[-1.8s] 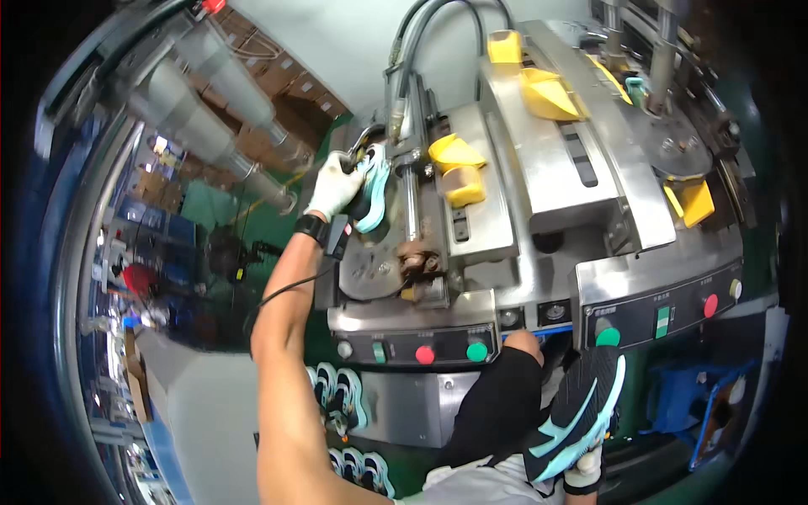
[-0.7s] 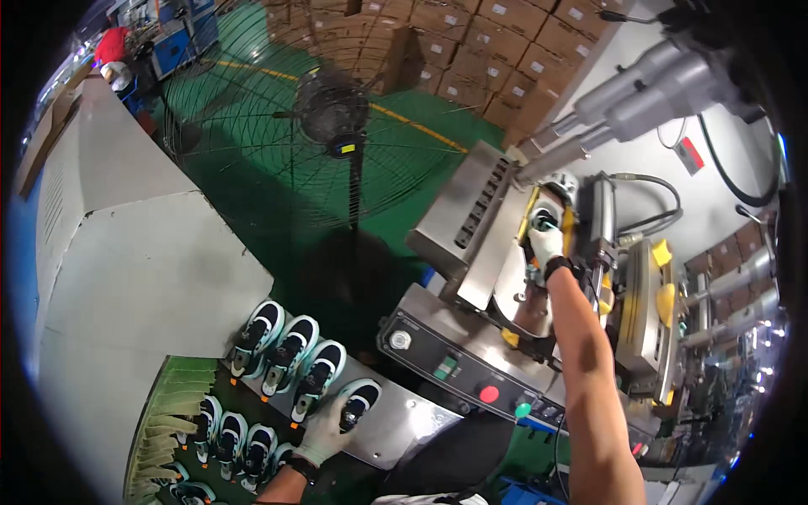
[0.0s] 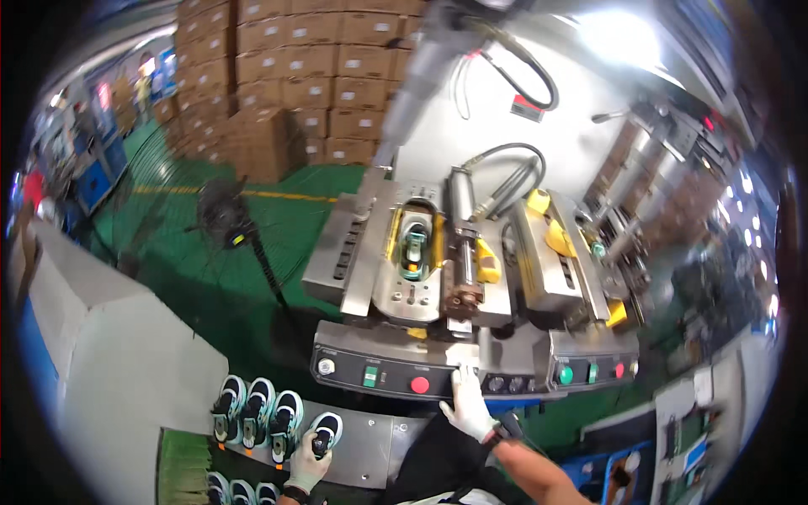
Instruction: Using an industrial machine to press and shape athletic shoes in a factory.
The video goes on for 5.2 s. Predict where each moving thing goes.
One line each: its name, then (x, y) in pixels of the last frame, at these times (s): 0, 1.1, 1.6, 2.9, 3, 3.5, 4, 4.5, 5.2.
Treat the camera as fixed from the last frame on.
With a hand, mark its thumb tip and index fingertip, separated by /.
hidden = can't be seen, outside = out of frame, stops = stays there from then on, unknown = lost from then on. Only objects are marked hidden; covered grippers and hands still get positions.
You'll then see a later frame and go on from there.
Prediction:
black and mint sneaker: (326, 433) (678, 432) hidden hidden hidden (700, 419) stops
black and mint sneaker: hidden hidden hidden hidden hidden (470, 433) (553, 471) (517, 471) (547, 475)
black and mint sneaker: (598, 251) (598, 251) (598, 251) (598, 251) (598, 251) (598, 251) (598, 251) (598, 251) (566, 285)
left hand: (331, 454)/(316, 436) (556, 485)/(562, 472) (479, 454)/(476, 446) outside outside (494, 451)/(501, 434) (575, 343)/(580, 322) (581, 272)/(575, 254) (557, 265)/(563, 255)
right hand: (444, 403)/(455, 369) (671, 439)/(674, 442) unknown

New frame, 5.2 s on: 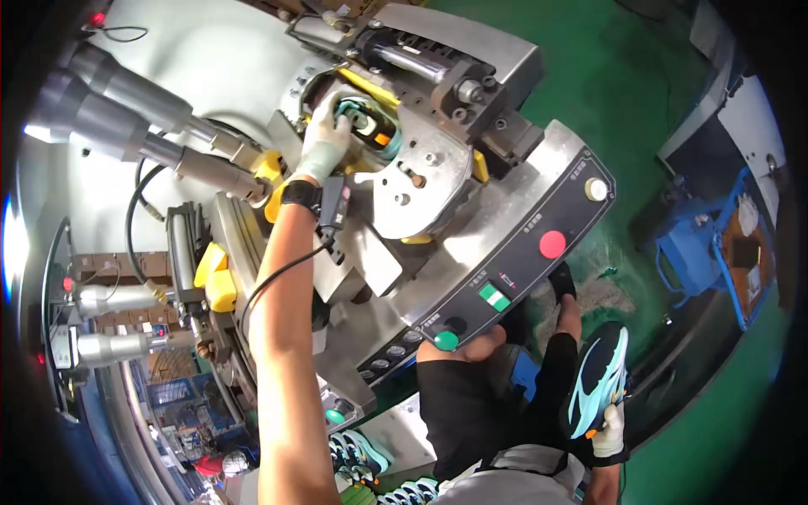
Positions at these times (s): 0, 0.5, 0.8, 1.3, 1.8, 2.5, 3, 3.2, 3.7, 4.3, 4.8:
black and mint sneaker: (598, 379) (580, 380) (504, 259) (365, 106) (317, 122) stops
black and mint sneaker: (369, 126) (320, 153) (384, 460) (385, 435) (406, 445) (508, 456) hidden hidden hidden hidden hidden
black and mint sneaker: (413, 503) (413, 503) (413, 503) (413, 503) (413, 503) (413, 503) (413, 503) (413, 503) (413, 503) (413, 503) (449, 477)
left hand: (341, 115)/(335, 93) (256, 188)/(252, 162) (383, 435)/(384, 421) (425, 448)/(426, 433) (419, 441)/(421, 429) (488, 449)/(496, 437) (518, 425)/(530, 403) (485, 423)/(490, 414) (433, 441)/(436, 428) outside (458, 477)/(447, 476)
right hand: (607, 405)/(604, 376) (586, 405)/(588, 372) (536, 293)/(537, 240) (369, 117)/(376, 102) (360, 271)/(344, 219) (513, 456)/(540, 422) unknown

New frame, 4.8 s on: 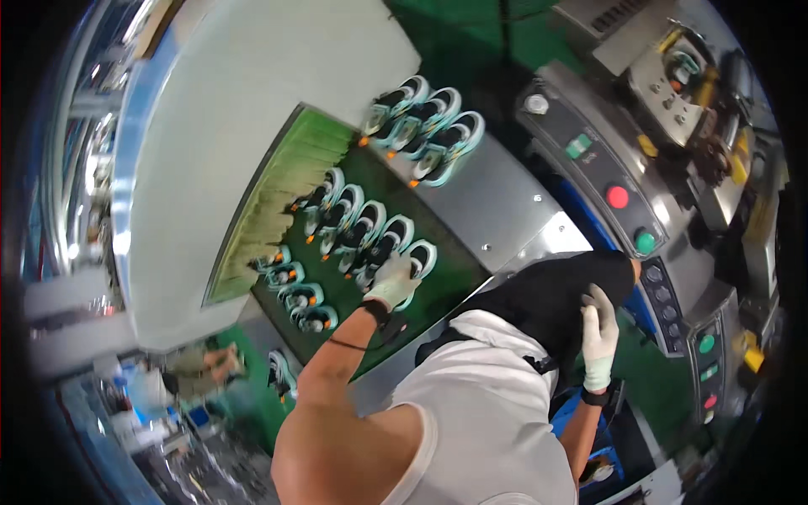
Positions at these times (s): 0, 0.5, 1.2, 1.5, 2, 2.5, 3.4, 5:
black and mint sneaker: (683, 67) (683, 67) (637, 20) (657, 25) (460, 196) (478, 199) (465, 197) hidden
black and mint sneaker: (410, 268) (589, 237) (674, 353) (685, 356) (695, 251) (687, 81) (687, 18) (687, 18)
left hand: (417, 281)/(407, 262) (537, 177)/(553, 142) (633, 27)/(631, 12) outside (445, 206)/(442, 180) (467, 226)/(460, 189) (455, 212)/(453, 188) (371, 197)/(369, 203)
right hand: (590, 305)/(593, 286) (573, 258)/(543, 236) (622, 386)/(622, 334) (633, 364)/(631, 316) (680, 290)/(684, 265) (670, 61)/(671, 65) (593, 238)/(629, 212) (623, 421)/(621, 422)

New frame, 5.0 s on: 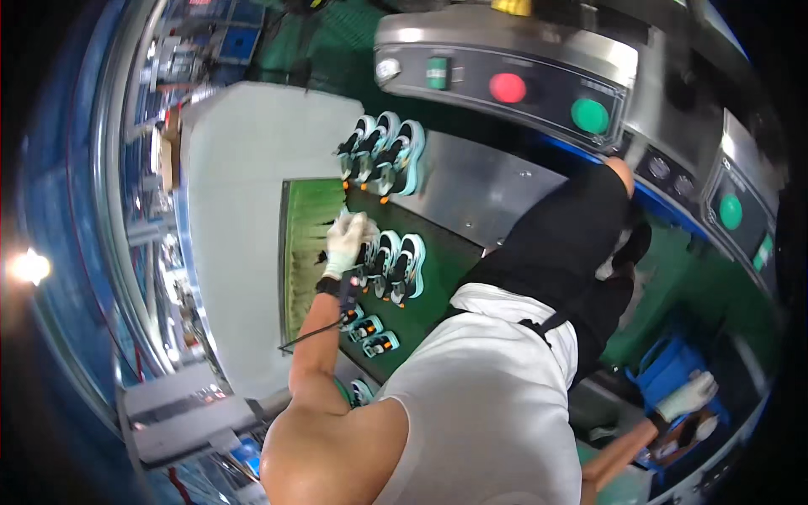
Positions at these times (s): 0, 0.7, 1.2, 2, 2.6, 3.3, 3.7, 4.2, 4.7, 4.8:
black and mint sneaker: hidden hidden hidden hidden hidden (580, 252) (569, 229) (565, 238) (634, 371) (650, 428)
black and mint sneaker: (380, 343) (405, 350) (435, 304) (657, 350) (684, 337) hidden hidden hidden hidden hidden
left hand: (356, 222)/(361, 227) (387, 349)/(387, 349) (416, 302)/(414, 297) unknown
right hand: (706, 369)/(706, 370) (666, 192)/(670, 162) (534, 269)/(535, 222) (644, 380)/(646, 340) (667, 374)/(659, 339) unknown

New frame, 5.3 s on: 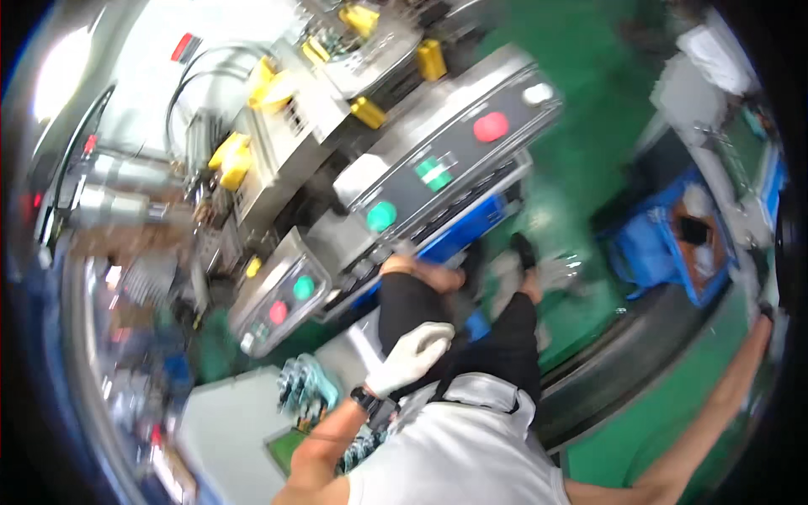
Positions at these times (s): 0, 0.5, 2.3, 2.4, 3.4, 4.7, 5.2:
black and mint sneaker: hidden hidden (236, 220) (239, 220) (285, 385) (329, 384) (432, 316)
black and mint sneaker: hidden (385, 439) (466, 307) (470, 311) (216, 248) (230, 228) hidden
left hand: (443, 344)/(450, 332) (311, 444)/(313, 444) (241, 218)/(227, 217) (243, 214)/(225, 212) (328, 386)/(309, 380) (355, 384)/(347, 374) (471, 328)/(469, 282)

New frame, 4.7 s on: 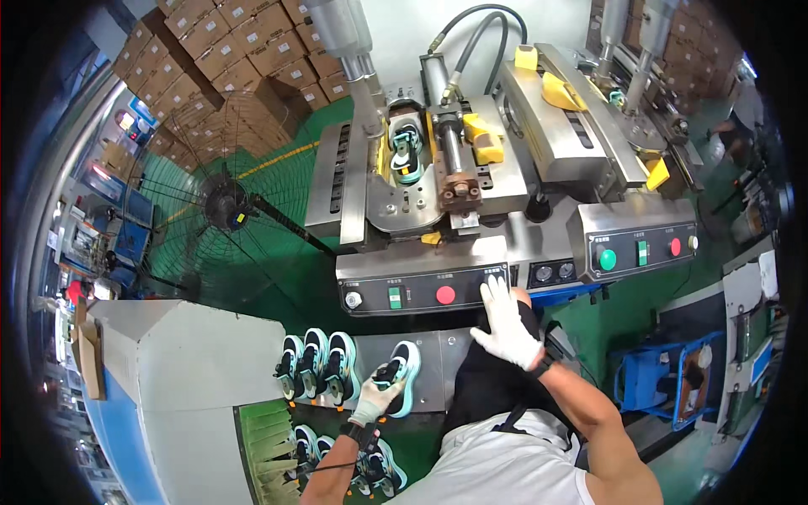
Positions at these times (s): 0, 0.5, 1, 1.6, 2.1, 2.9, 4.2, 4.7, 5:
black and mint sneaker: (399, 376) (657, 346) hidden hidden hidden hidden hidden hidden hidden
black and mint sneaker: (616, 97) (616, 97) (616, 97) (616, 97) (616, 97) (616, 97) (616, 97) (596, 139) (596, 137)
black and mint sneaker: hidden hidden hidden hidden outside (410, 502) (605, 331) (634, 342) (631, 339)
left hand: (406, 385)/(394, 369) (622, 375)/(624, 342) (570, 386)/(570, 370) (485, 372)/(483, 356) outside outside (639, 362)/(643, 355) (591, 127)/(594, 114) (589, 115)/(591, 108)
right hand: (476, 335)/(487, 288) (603, 379)/(649, 360) (752, 331)/(754, 331) (707, 335)/(709, 332) (561, 325)/(559, 305) (522, 324)/(509, 308) (596, 378)/(605, 354) (636, 367)/(627, 358) (632, 366)/(627, 353)

